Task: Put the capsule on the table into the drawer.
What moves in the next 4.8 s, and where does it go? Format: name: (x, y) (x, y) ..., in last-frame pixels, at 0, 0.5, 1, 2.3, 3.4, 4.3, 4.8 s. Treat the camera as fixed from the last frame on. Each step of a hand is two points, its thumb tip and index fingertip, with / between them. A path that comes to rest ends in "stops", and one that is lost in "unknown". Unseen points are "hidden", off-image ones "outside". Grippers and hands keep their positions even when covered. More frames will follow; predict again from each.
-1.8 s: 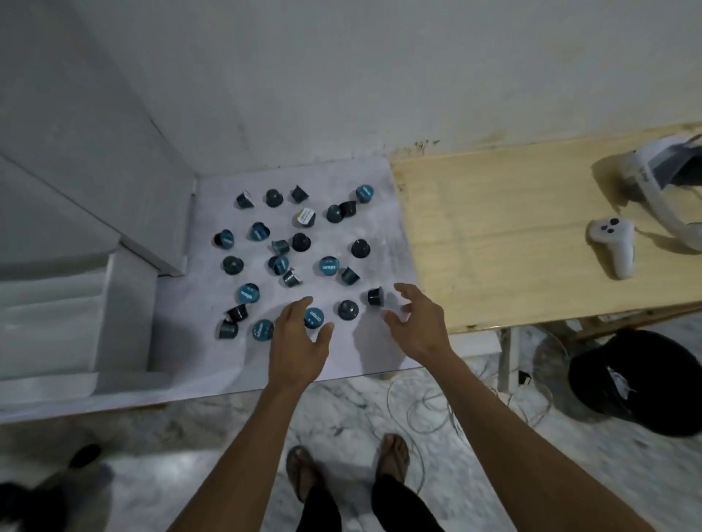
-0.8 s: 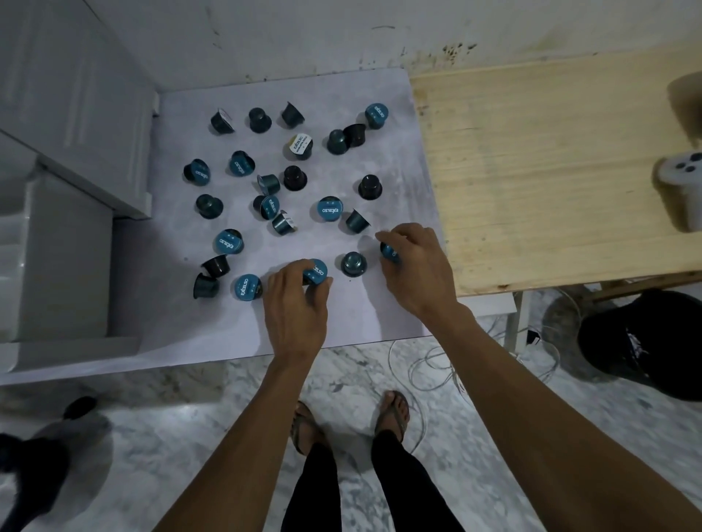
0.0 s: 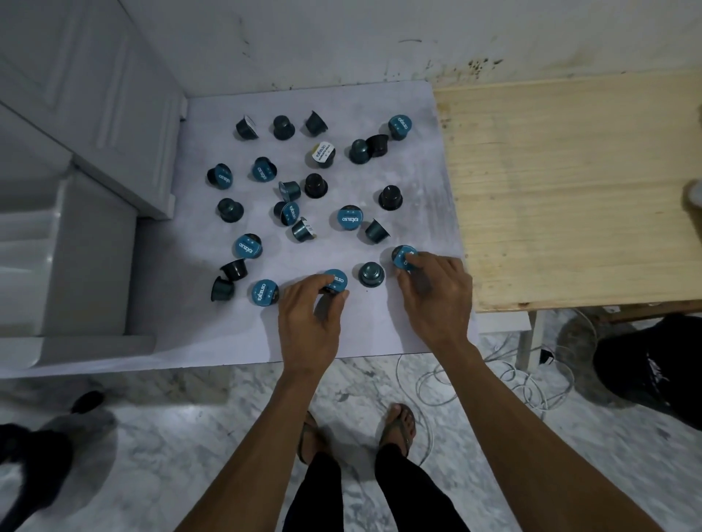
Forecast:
blue-lidded coffee capsule: (335, 281) (209, 272) outside outside outside outside outside
blue-lidded coffee capsule: (404, 258) (312, 232) outside outside outside outside outside
left hand: (343, 293)/(330, 281) (225, 294)/(207, 273) outside outside outside outside (190, 292)/(179, 279)
right hand: (405, 269)/(410, 258) (310, 249)/(323, 232) outside outside outside outside/(31, 225) (249, 297)/(266, 272)

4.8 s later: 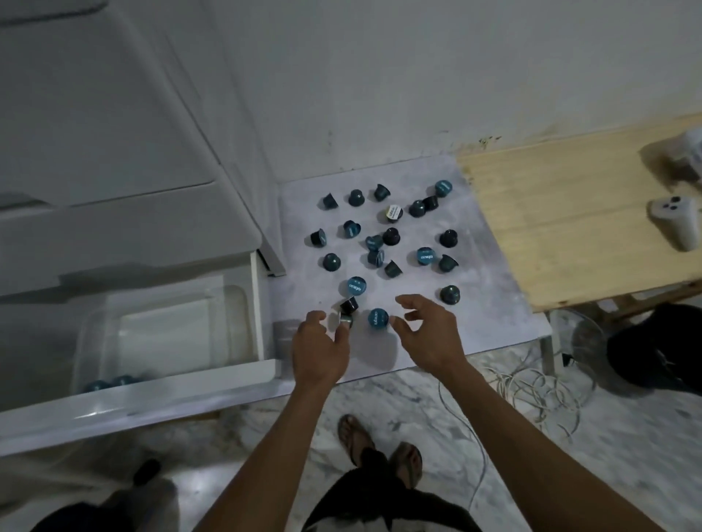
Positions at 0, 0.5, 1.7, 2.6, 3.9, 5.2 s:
white-lidded coffee capsule: (344, 319) (341, 321) (328, 316) (110, 354) (143, 382) (143, 383)
blue-lidded coffee capsule: (378, 318) (377, 321) (374, 280) (152, 345) (165, 378) (168, 376)
left hand: (343, 321)/(325, 314) (350, 319)/(339, 319) (338, 323)/(329, 313) (110, 366)/(106, 355) (141, 377)/(139, 370) (361, 300)/(349, 290)
right hand: (393, 317)/(398, 298) (375, 335)/(377, 315) (376, 291)/(379, 274) (150, 356)/(148, 345) (169, 374)/(163, 369) (414, 280)/(414, 264)

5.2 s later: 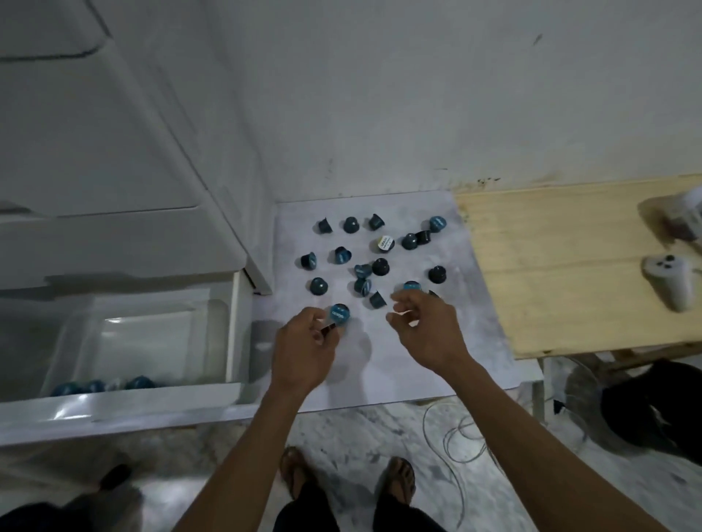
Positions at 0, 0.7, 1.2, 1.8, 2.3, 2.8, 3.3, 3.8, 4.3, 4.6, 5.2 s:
blue-lidded black coffee capsule: (327, 327) (324, 330) (320, 332) (316, 330) (137, 322) (131, 344) (150, 354) (156, 365) (156, 382) stops
blue-lidded coffee capsule: (339, 314) (339, 313) (341, 318) (346, 307) (212, 297) (165, 350) (172, 352) (178, 360) (176, 380) stops
left hand: (337, 330)/(326, 319) (330, 336)/(327, 328) (327, 340)/(317, 330) (322, 341)/(312, 326) (148, 331)/(133, 316) (135, 355)/(134, 344) (146, 369)/(144, 358) (155, 366)/(162, 350) (154, 372)/(169, 363) (151, 371)/(169, 360) (151, 303)/(145, 273)
right hand: (390, 317)/(392, 300) (348, 323)/(338, 309) (342, 325)/(345, 312) (343, 318)/(347, 303) (207, 310)/(212, 292) (160, 361)/(165, 347) (178, 355)/(175, 348) (176, 354)/(175, 344) (175, 372)/(171, 370) (171, 373)/(170, 363) (163, 299)/(186, 263)

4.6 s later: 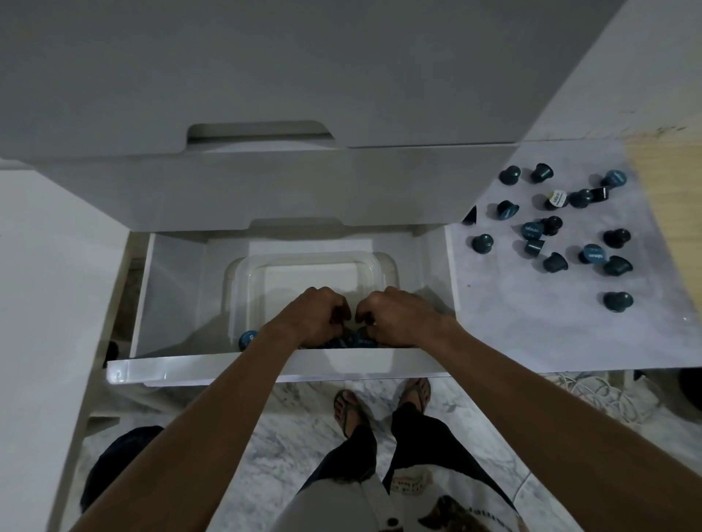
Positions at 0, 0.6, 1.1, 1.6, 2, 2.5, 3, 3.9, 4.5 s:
white-lidded coffee capsule: (618, 301) (618, 301) (618, 301) (618, 301) (625, 300) (598, 297) (602, 291) (626, 275) (386, 354)
white-lidded coffee capsule: (618, 265) (618, 265) (618, 265) (618, 265) (620, 266) (611, 271) (633, 282) (675, 260) (532, 306)
left hand: (338, 325)/(349, 314) (402, 258)/(382, 221) (668, 301)/(643, 261) (652, 309)/(631, 283) (647, 303)/(634, 291) (607, 299)/(600, 286) (616, 297)/(612, 288) (639, 287)/(633, 272) (400, 369)/(388, 354)
right hand: (365, 329)/(354, 318) (435, 255)/(449, 213) outside (675, 272)/(676, 260) (629, 260)/(625, 255) (615, 279)/(609, 266) (637, 292)/(639, 279) (679, 273)/(683, 259) (536, 324)/(541, 302)

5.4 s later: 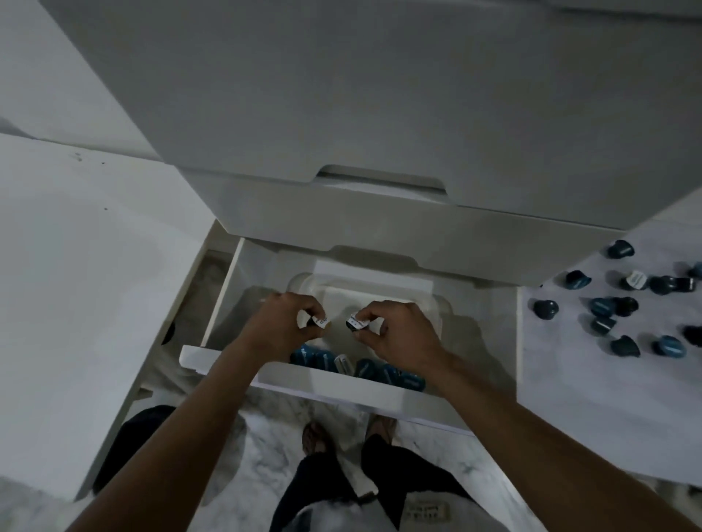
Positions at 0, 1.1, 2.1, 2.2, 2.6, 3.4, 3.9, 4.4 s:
white-lidded coffee capsule: (316, 321) (308, 328) (308, 332) stops
white-lidded coffee capsule: (358, 321) (338, 329) (328, 336) stops
left hand: (324, 332)/(321, 323) (307, 334)/(308, 325) (312, 328)/(314, 324) (313, 329)/(315, 324) (311, 321)/(318, 306) (420, 318)/(420, 300) outside (659, 356)/(655, 329)
right hand: (356, 332)/(354, 319) (345, 336)/(336, 325) (334, 337)/(328, 328) (332, 338)/(328, 328) (341, 331)/(333, 318) (440, 326)/(463, 297) outside outside

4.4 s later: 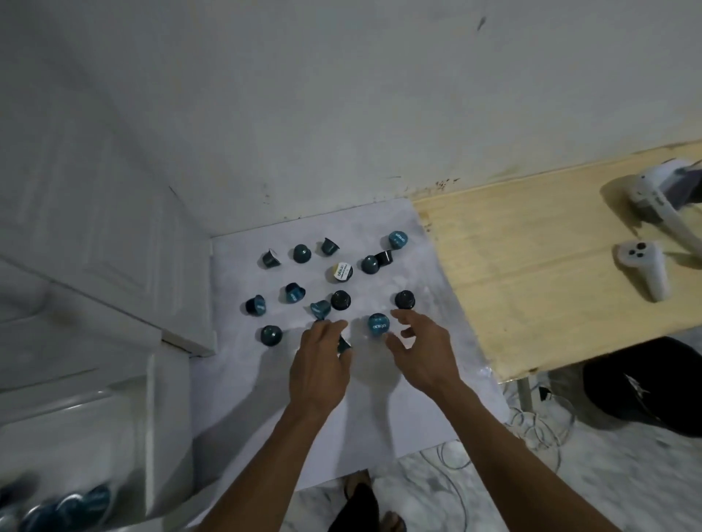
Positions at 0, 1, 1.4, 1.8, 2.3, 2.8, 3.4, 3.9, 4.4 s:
white-lidded coffee capsule: (343, 346) (341, 361) (159, 485) outside outside (14, 477) (15, 487) (7, 488) (10, 494)
blue-lidded coffee capsule: (378, 324) (371, 332) (258, 406) outside (13, 469) (46, 465) (54, 473) (49, 475) (46, 480)
left hand: (349, 347)/(343, 321) (349, 371)/(336, 357) (177, 502)/(147, 486) outside outside (3, 501)/(6, 480) outside/(11, 480) outside/(4, 481) outside
right hand: (389, 334)/(392, 311) (373, 346)/(376, 329) (257, 434)/(255, 407) outside (1, 492)/outside (37, 484)/(38, 471) (52, 489)/(47, 472) (41, 489)/(39, 471) (40, 480)/(41, 456)

